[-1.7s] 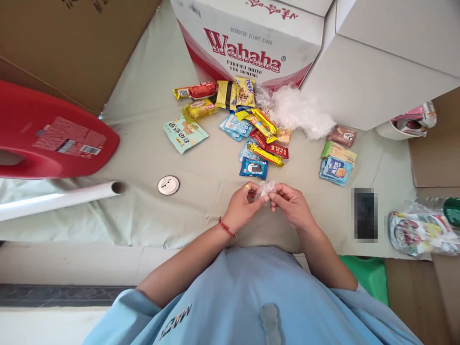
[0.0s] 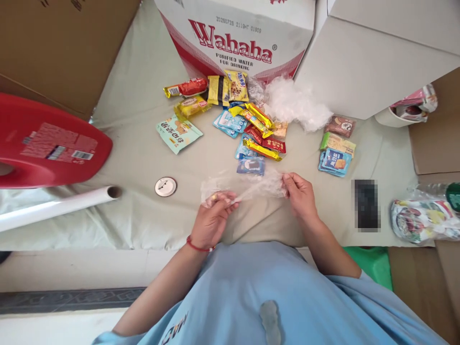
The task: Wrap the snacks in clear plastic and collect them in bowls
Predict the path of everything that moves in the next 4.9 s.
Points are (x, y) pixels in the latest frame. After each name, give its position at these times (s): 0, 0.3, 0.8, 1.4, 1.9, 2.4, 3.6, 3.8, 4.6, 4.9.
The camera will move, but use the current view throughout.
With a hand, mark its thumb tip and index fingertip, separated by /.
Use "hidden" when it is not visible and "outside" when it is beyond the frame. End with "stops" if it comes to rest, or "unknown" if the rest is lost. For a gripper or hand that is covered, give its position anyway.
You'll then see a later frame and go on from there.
clear plastic sheet: (246, 187) (247, 192) (224, 203) (216, 201) (228, 204) (241, 210) (222, 231) stops
light blue biscuit packets: (230, 123) (230, 123) (230, 123) (230, 123) (230, 123) (230, 123) (229, 125) (229, 123) (243, 145) (239, 126)
left hand: (234, 198)/(228, 203) (212, 209)/(203, 205) (207, 197)/(201, 197) (195, 215)/(166, 189) (187, 181)/(182, 179) (225, 206)/(226, 189) (228, 218)/(235, 201) (222, 224)/(229, 206) stops
right hand: (283, 176)/(279, 185) (287, 180)/(286, 184) (240, 202)/(226, 195) (267, 192)/(269, 176) (273, 183)/(275, 171) (272, 222)/(262, 209) (235, 129)/(233, 126) (236, 127)/(233, 120) (243, 145)/(239, 142) (247, 128)/(241, 120)

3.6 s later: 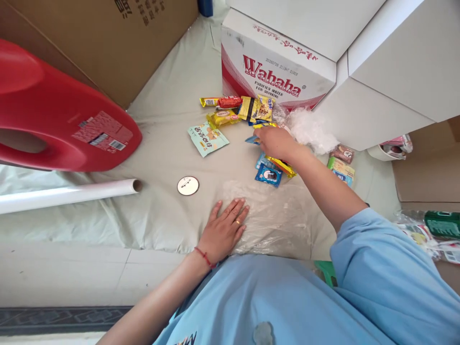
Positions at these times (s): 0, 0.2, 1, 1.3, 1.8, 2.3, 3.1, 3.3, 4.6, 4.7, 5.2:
clear plastic sheet: (264, 218) (264, 218) (264, 218) (264, 218) (264, 218) (264, 218) (264, 218) (256, 228) (255, 212) (255, 216) (252, 224)
light blue biscuit packets: (253, 139) (253, 137) (262, 158) (264, 141) (269, 217) (256, 220) stops
left hand: (244, 225)/(252, 208) (238, 230)/(246, 212) (239, 231)/(245, 214) (240, 231)/(243, 213) (234, 224)/(238, 209) (234, 225)/(239, 209) (222, 233)/(234, 220) (212, 262)/(234, 254) (247, 226)/(256, 212) (247, 225)/(256, 212) (195, 214)/(202, 208)
right hand: (259, 143)/(256, 140) (260, 141)/(257, 136) (263, 158)/(259, 155) (272, 144)/(268, 137) (275, 220)/(274, 214) (272, 214)/(262, 211) (276, 242)/(271, 232) (289, 266)/(282, 250) (254, 189)/(252, 189) (255, 196)/(252, 195) (257, 233)/(244, 232)

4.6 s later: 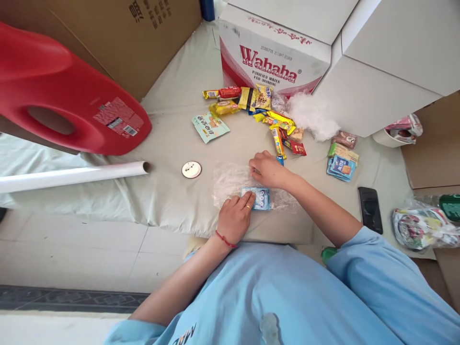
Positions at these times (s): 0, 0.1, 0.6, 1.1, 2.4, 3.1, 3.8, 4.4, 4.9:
clear plastic sheet: (253, 189) (252, 191) (250, 200) (261, 195) (256, 195) (258, 195) (258, 194) (269, 189) (318, 161)
light blue biscuit packets: (256, 198) (255, 198) (253, 200) (255, 196) (255, 197) (257, 197) (257, 195) (268, 190) (318, 162)
left hand: (247, 207)/(256, 195) (247, 206)/(256, 195) (196, 191)/(204, 188) (250, 200)/(251, 203) (235, 232)/(247, 229) (244, 203)/(243, 194) (249, 199)/(245, 192) (264, 190)/(258, 198) (233, 198)/(227, 200)
right hand: (254, 172)/(252, 172) (254, 177)/(252, 177) (257, 214)/(244, 214) (253, 214)/(244, 214) (228, 214)/(241, 201) (243, 212)/(247, 202) (252, 207)/(248, 203) (278, 198)/(268, 191) (320, 155)/(317, 156)

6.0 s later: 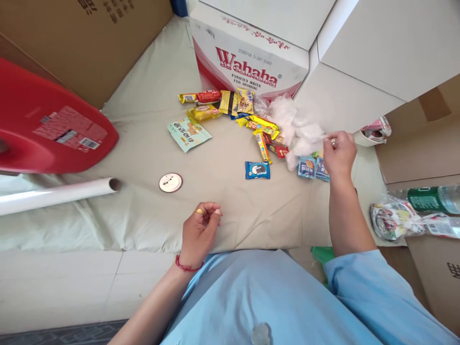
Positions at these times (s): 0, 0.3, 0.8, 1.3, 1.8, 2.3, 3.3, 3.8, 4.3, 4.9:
clear plastic sheet: (308, 140) (279, 162) (236, 196) (243, 185) (237, 199) (231, 201) (251, 200) (240, 199) (237, 214) (235, 201)
left hand: (221, 209)/(218, 208) (219, 205)/(220, 208) (232, 199)/(226, 199) (219, 200)/(213, 202) (209, 197)/(200, 201) (217, 201)/(210, 203) (236, 201)/(229, 200) (206, 190)/(206, 197) (224, 212)/(213, 222) (202, 190)/(207, 208)
right hand: (325, 135)/(330, 139) (294, 165)/(297, 163) (251, 204)/(247, 187) (271, 175)/(273, 176) (263, 198)/(264, 186) (244, 191)/(240, 191) (263, 191)/(258, 190) (272, 190)/(270, 196) (269, 195)/(270, 201) (283, 187)/(281, 183)

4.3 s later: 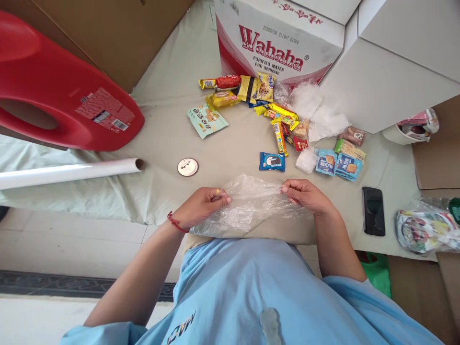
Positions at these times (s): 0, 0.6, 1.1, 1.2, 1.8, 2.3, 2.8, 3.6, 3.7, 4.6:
clear plastic sheet: (248, 204) (247, 191) (234, 198) (237, 198) (246, 196) (257, 200) stops
red snack packet: (299, 143) (299, 143) (299, 143) (299, 143) (299, 143) (299, 143) (294, 141) (269, 161) (267, 163) (276, 187)
dark blue cookie packet: (272, 162) (272, 162) (272, 162) (272, 162) (272, 162) (272, 162) (272, 162) (261, 162) (261, 160) (270, 181)
left hand: (235, 201)/(224, 209) (215, 177)/(219, 195) (199, 188)/(196, 192) (190, 189)/(187, 188) (244, 165)/(246, 153) (254, 178)/(260, 165) (241, 192)/(243, 174) (240, 200)/(242, 182) (240, 200)/(241, 182) unknown
right hand: (281, 188)/(282, 195) (298, 181)/(296, 177) (280, 223)/(269, 219) (285, 225)/(276, 223) (287, 226)/(277, 224) (301, 187)/(291, 185) (307, 128)/(304, 131) (270, 172)/(266, 150) (268, 172)/(265, 153) (282, 193)/(273, 176)

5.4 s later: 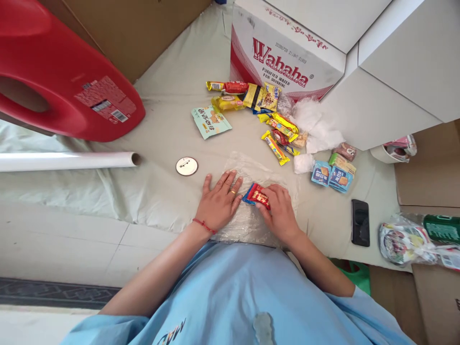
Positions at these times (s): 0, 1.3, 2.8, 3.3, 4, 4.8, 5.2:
clear plastic sheet: (255, 201) (257, 195) (248, 193) (258, 201) (272, 203) (264, 196) (257, 194)
dark blue cookie packet: (252, 195) hidden hidden (248, 204) (254, 197) (261, 189) (253, 191)
left hand: (240, 196)/(245, 178) (224, 193)/(225, 195) (251, 212)/(265, 209) (233, 193)/(228, 185) (264, 204)/(264, 199) (269, 206)/(276, 195) (253, 200)/(252, 187)
right hand: (258, 204)/(258, 189) (292, 217)/(289, 220) (261, 206)/(251, 198) (259, 211)/(247, 205) (266, 218)/(251, 213) (281, 196)/(283, 201) (264, 183)/(264, 185)

